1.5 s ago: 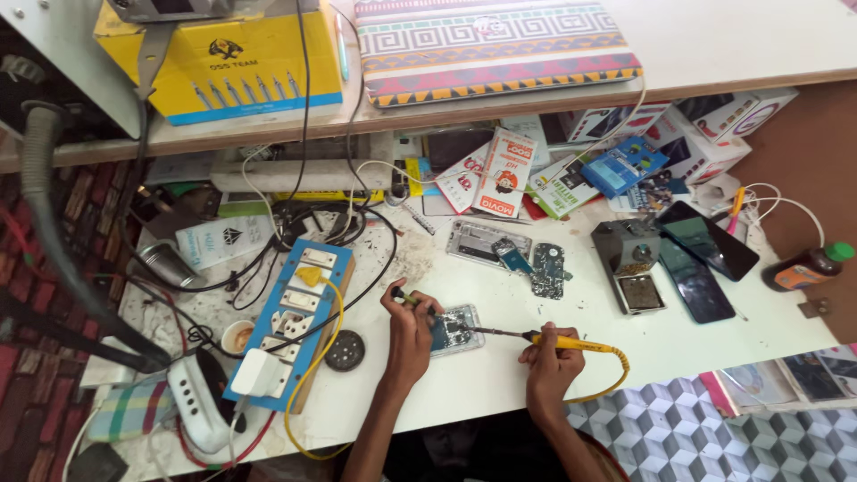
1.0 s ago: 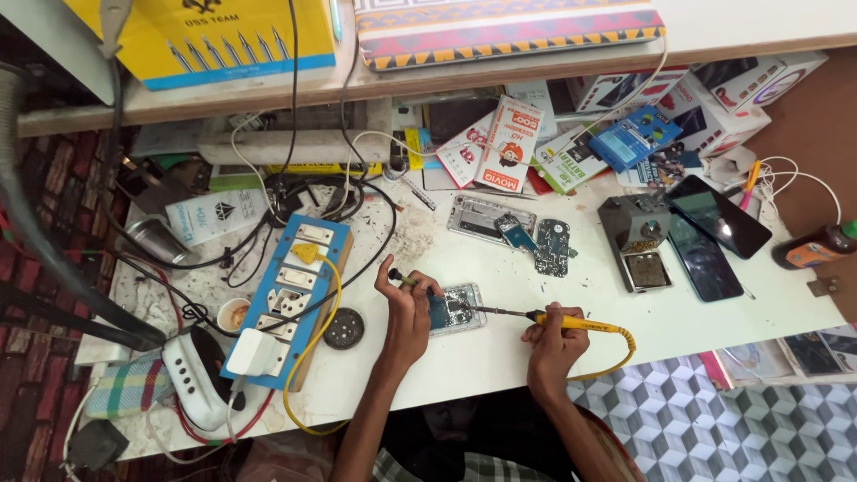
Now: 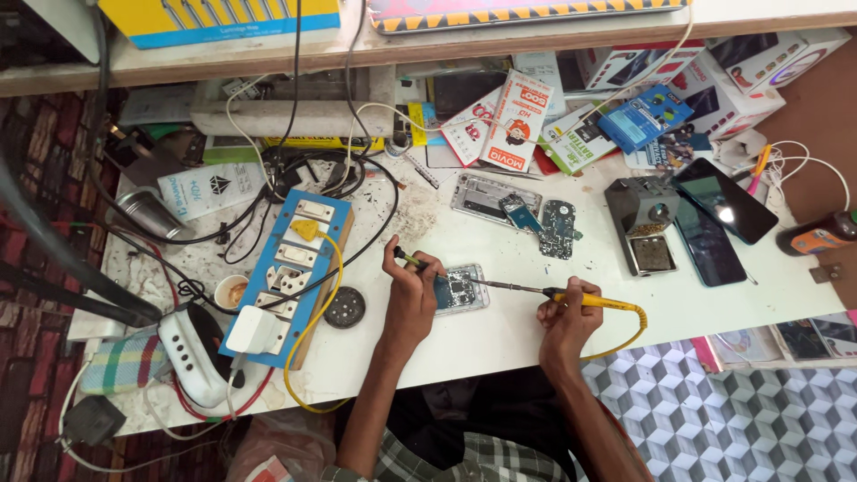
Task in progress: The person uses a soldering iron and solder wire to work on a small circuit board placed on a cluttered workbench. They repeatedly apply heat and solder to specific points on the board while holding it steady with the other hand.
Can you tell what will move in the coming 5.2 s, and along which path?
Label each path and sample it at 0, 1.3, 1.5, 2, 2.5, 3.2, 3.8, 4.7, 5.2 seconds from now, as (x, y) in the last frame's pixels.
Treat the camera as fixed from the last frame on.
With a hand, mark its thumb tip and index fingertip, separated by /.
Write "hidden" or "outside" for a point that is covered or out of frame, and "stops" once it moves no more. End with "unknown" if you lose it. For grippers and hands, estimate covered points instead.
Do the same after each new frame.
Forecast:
right hand: (577, 281)/(572, 290) (568, 280)/(562, 294) (566, 280)/(557, 293) (561, 282)/(555, 294) (567, 282)/(555, 294) (562, 282)/(554, 296) (561, 284)/(556, 298) (558, 278)/(556, 295) (561, 274)/(555, 288)

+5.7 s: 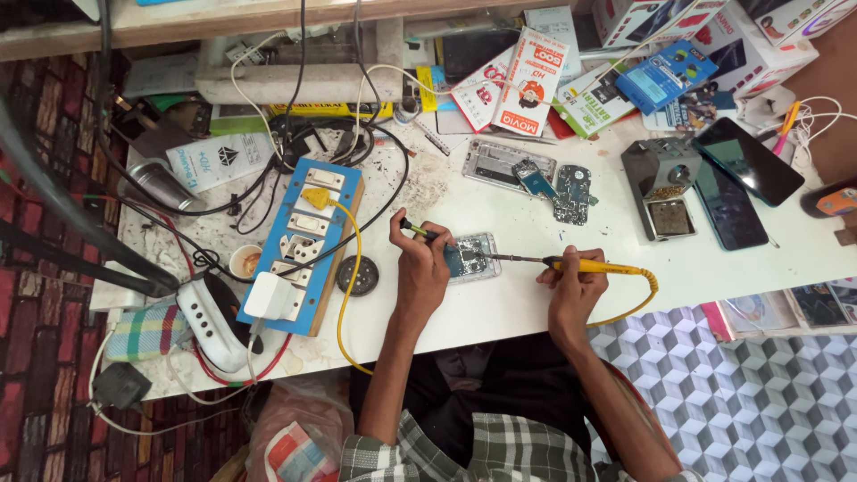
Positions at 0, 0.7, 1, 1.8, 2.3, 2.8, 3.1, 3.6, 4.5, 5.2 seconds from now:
yellow soldering iron: (557, 264) (555, 266) (552, 269) (555, 271) (552, 272) (554, 270) (548, 271) (553, 272) (600, 254) (587, 261)
green and black screwdriver: (420, 230) (422, 231) (423, 232) (421, 231) (424, 232) (423, 231) (424, 229) (420, 230) (464, 220) (401, 228)
opened white phone with exposed circuit board: (465, 258) (463, 260) (466, 260) (465, 257) (469, 258) (469, 258) (469, 259) (467, 260) (494, 275) (462, 273)
left hand: (440, 236)/(408, 210) (441, 237)/(408, 209) (442, 236)/(410, 210) (440, 238)/(410, 211) (442, 237)/(412, 210) (442, 236)/(411, 208) (441, 235)/(411, 208) (439, 237)/(406, 211) (476, 221)/(457, 193) (416, 223)/(378, 215)
right hand: (572, 247)/(568, 264) (571, 252)/(568, 266) (566, 253)/(564, 265) (574, 256)/(571, 266) (566, 258)/(567, 269) (570, 256)/(567, 268) (562, 257)/(560, 267) (567, 259)/(563, 268) (629, 246)/(618, 256) (614, 249)/(605, 258)

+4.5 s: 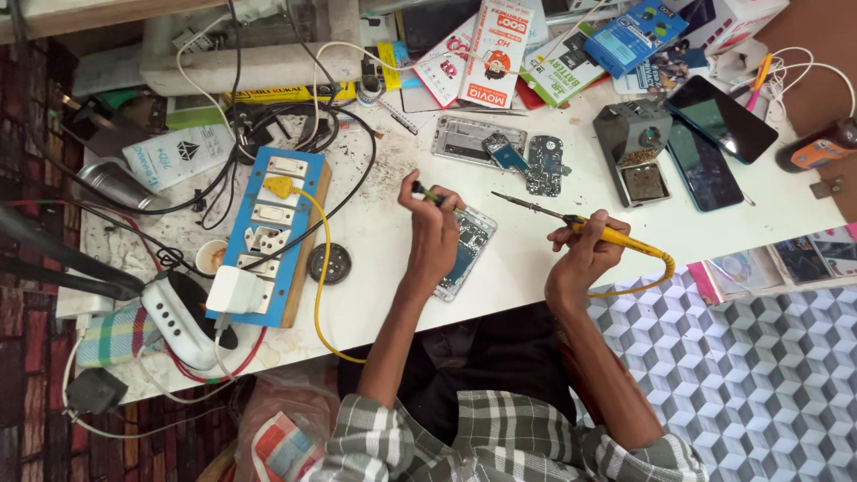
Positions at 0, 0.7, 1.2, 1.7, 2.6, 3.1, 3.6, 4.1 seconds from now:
yellow soldering iron: (574, 222) (562, 230) (533, 241) (533, 241) (532, 241) (368, 276) (538, 243) (517, 238)
green and black screwdriver: (434, 197) (371, 210) (394, 259) (382, 249) (383, 236) (169, 281) (394, 224) (369, 220)
opened white phone with exposed circuit board: (462, 252) (432, 253) (460, 264) (448, 264) (431, 259) stops
left hand: (446, 198)/(423, 170) (386, 204)/(346, 198) (407, 245)/(374, 245) (396, 234)/(363, 232) (393, 225)/(365, 219) (211, 272)/(163, 271) (409, 229)/(382, 206) (383, 213)/(358, 198)
right hand: (603, 212)/(593, 223) (588, 217)/(580, 227) (550, 224)/(544, 237) (551, 223)/(547, 235) (547, 227)/(543, 239) (384, 269)/(381, 281) (555, 229)/(551, 241) (533, 221)/(528, 233)

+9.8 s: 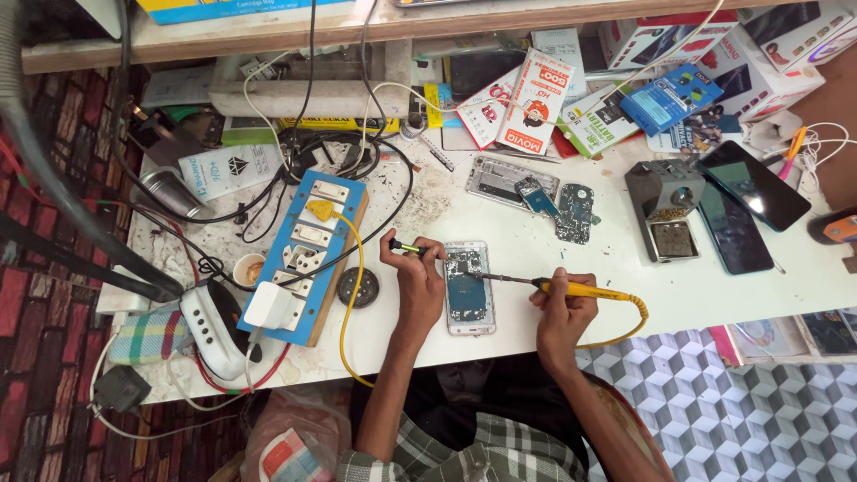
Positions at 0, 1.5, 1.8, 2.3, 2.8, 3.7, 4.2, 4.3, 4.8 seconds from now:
yellow soldering iron: (546, 285) (549, 279) (565, 279) (592, 276) (597, 275) (538, 284) (533, 282) (533, 280) (547, 275)
green and black screwdriver: (412, 248) hidden (437, 343) hidden hidden (403, 246) (406, 254) (410, 251) (398, 248)
opened white phone with exposed circuit board: (467, 288) (467, 286) (467, 286) (486, 284) (478, 259) (464, 273) stops
left hand: (431, 249)/(404, 230) (461, 377)/(451, 345) (451, 353)/(429, 322) (480, 320)/(475, 251) (467, 290)/(440, 229) (399, 239)/(396, 224) (406, 246)/(405, 232) (408, 246)/(409, 231) (409, 242)/(392, 216)
right hand: (562, 272)/(558, 285) (565, 268)/(556, 281) (585, 266)/(576, 279) (617, 266)/(606, 277) (623, 267)/(612, 279) (547, 269)/(543, 280) (548, 268)/(544, 279) (545, 267)/(542, 278) (566, 262)/(557, 276)

